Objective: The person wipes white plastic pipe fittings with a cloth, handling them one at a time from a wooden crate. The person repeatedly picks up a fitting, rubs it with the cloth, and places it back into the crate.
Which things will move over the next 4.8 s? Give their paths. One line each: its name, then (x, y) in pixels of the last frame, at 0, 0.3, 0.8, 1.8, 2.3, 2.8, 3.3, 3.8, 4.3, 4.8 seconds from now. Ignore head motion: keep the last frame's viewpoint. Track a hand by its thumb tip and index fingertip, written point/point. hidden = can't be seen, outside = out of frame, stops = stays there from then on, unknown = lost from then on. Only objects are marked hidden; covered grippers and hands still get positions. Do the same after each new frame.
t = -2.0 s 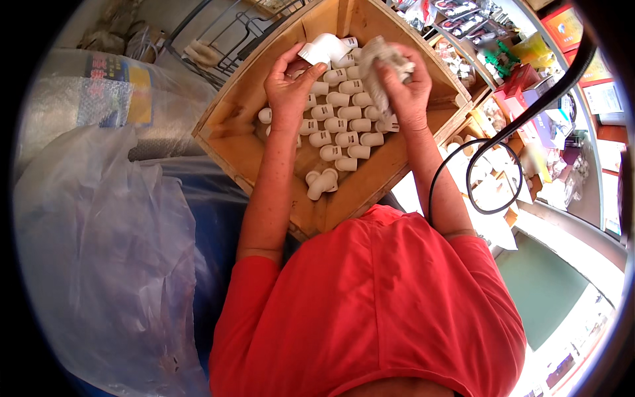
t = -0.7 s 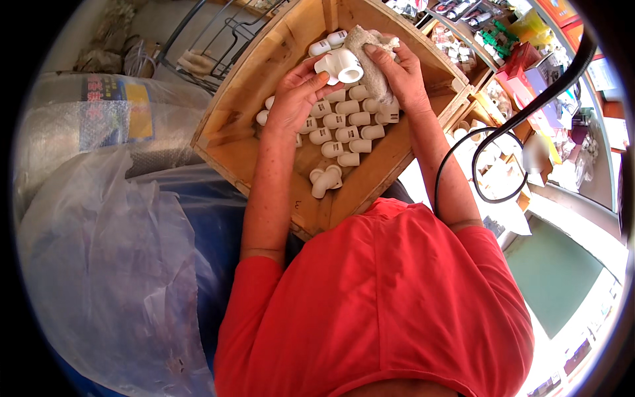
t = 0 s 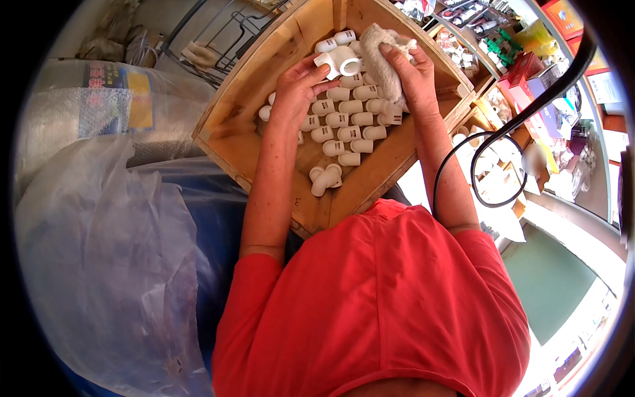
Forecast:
off-white wiping cloth: (382, 60) (378, 66) (383, 59) (380, 63) (366, 59) (355, 66) (364, 59) (365, 86) (363, 92) (381, 80)
white plastic elbow fitting: (338, 63) (337, 62) (337, 53) (350, 56) (336, 60) (336, 54) (360, 77) (338, 49) (333, 48) (346, 75)
left hand: (325, 66)/(327, 59) (325, 65)/(331, 59) (321, 59)/(331, 63) (334, 62)/(344, 62) (339, 67)/(328, 60) (328, 58)/(328, 58) (356, 88)/(348, 61) (328, 61)/(328, 49) (327, 62)/(319, 51) (357, 93)/(350, 65)
right hand: (384, 50)/(383, 40) (381, 55)/(376, 44) (385, 49)/(385, 38) (382, 51)/(383, 40) (366, 71)/(361, 50) (360, 83)/(353, 58) (371, 60)/(354, 42) (363, 79)/(363, 66) (367, 79)/(362, 58) (377, 66)/(371, 63)

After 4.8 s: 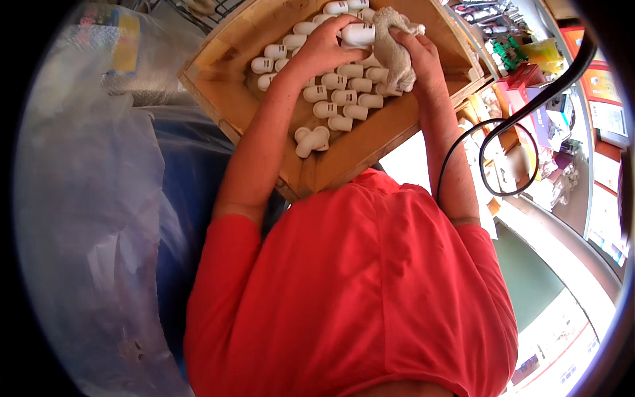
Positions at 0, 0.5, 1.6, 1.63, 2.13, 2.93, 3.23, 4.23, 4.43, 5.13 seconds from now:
off-white wiping cloth: (395, 46) (394, 50) (390, 56) (390, 56) (392, 57) (394, 58) (394, 57) (385, 35) (411, 30) (417, 33)
white plastic elbow fitting: (358, 35) (332, 61) hidden hidden hidden (305, 110) stops
white plastic elbow fitting: (313, 141) (313, 141) (313, 141) (313, 141) (313, 141) (306, 146) (302, 145) (356, 40) (365, 34) (364, 30)
left hand: (367, 54)/(364, 26) (334, 76)/(330, 52) (288, 114)/(290, 105) (288, 114)/(289, 107) (293, 115)/(292, 110) (310, 153)/(298, 135) (306, 155)/(298, 143) (365, 52)/(356, 37) (367, 48)/(358, 31) (368, 38)/(361, 27)

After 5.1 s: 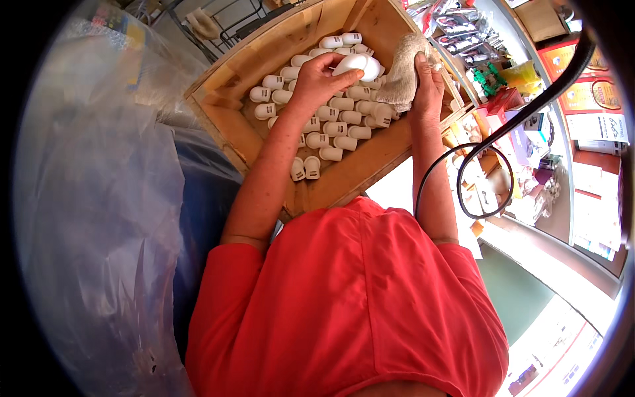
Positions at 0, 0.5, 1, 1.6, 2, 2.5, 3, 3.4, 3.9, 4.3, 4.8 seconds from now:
off-white wiping cloth: (404, 69) (393, 64) (386, 74) (379, 56) (403, 55) (400, 59) (399, 62) (397, 59) (370, 55) (353, 56) (370, 54)
white plastic elbow fitting: (358, 67) (356, 68) (367, 73) (361, 65) (342, 82) (347, 97) (351, 91) (347, 97) stops
left hand: (361, 74)/(354, 63) (357, 77)/(354, 60) (357, 70)/(370, 67) (356, 67)/(357, 64) (346, 88)/(337, 78) (348, 105)/(342, 91) (352, 100)/(349, 85) (349, 107)/(347, 88) (356, 64)/(362, 63) (345, 65)/(348, 65) (331, 50)/(334, 47)
right hand: (420, 57)/(411, 50) (400, 49)/(399, 44) (395, 52)/(396, 38) (393, 57)/(387, 48) (421, 55)/(416, 46) (415, 55)/(410, 47) (416, 54)/(410, 46) (415, 55)/(408, 49) (394, 57)/(388, 50) (369, 65)/(371, 58) (404, 56)/(398, 53)

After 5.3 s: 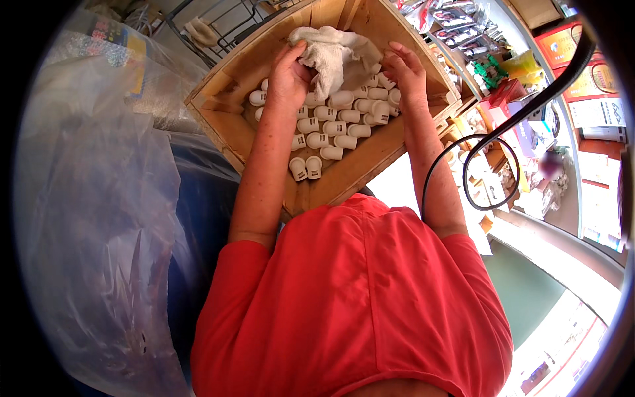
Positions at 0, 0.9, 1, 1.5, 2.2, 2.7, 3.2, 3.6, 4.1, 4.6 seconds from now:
off-white wiping cloth: (335, 56) (348, 56) (347, 56) (379, 16) (448, 7) (415, 0) (392, 36) (388, 40) (362, 55) (355, 55)
left hand: (302, 43)/(311, 36) (277, 39)/(280, 40) (280, 38)/(283, 40) outside outside outside outside (286, 13)/outside (257, 20)/(245, 4) (262, 19)/(259, 17)
right hand: (393, 54)/(391, 45) (422, 50)/(418, 49) (418, 49)/(414, 47) (468, 11)/(461, 3) (516, 12)/(508, 5) (494, 28)/(495, 8) (502, 27)/(495, 22) (494, 38)/(486, 29) (473, 41)/(466, 37) (455, 27)/(447, 25)

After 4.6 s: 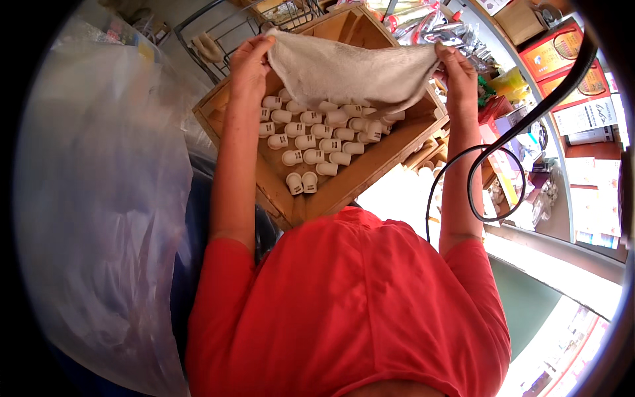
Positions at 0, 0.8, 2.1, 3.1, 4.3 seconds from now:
off-white wiping cloth: (352, 75) (351, 81) (390, 91) (430, 84) (436, 131)
left hand: (270, 38)/(267, 37) (354, 57)/(349, 52) (363, 76)/(364, 65) (379, 137)/(375, 125) (392, 182)/(401, 173)
right hand: (442, 49)/(434, 47) (367, 62)/(369, 60) (420, 55)/(419, 46) (479, 49)/(483, 39) (504, 110)/(506, 105)

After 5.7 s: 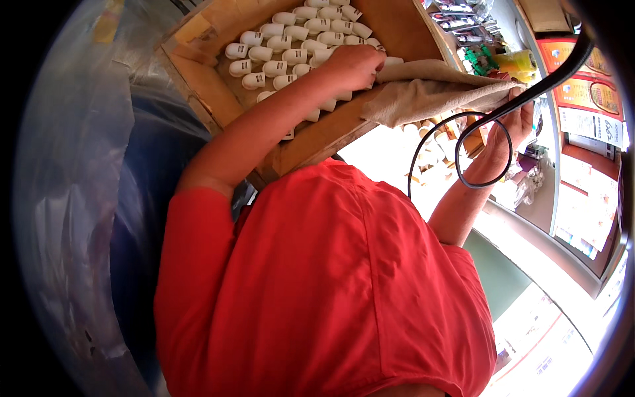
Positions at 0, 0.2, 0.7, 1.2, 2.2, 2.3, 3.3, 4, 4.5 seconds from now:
off-white wiping cloth: (437, 91) (432, 92) (430, 93) (425, 89) (425, 91) (424, 91) (433, 98) (437, 96) (444, 79)
left hand: (373, 78)/(375, 67) (379, 78)/(383, 67) (387, 76)/(389, 69) (377, 57)/(381, 54) (369, 64)/(368, 59) (370, 67)/(370, 62) (362, 110)/(362, 108) (361, 116)/(357, 112) (335, 44)/(336, 44)
right hand: (514, 92)/(517, 88) (517, 93)/(517, 90) (515, 97)/(516, 89) (516, 99)/(516, 94) (514, 98)/(516, 93) (514, 98)/(515, 93) (514, 99)/(513, 94) (519, 97)/(519, 93) (550, 102)/(547, 97)

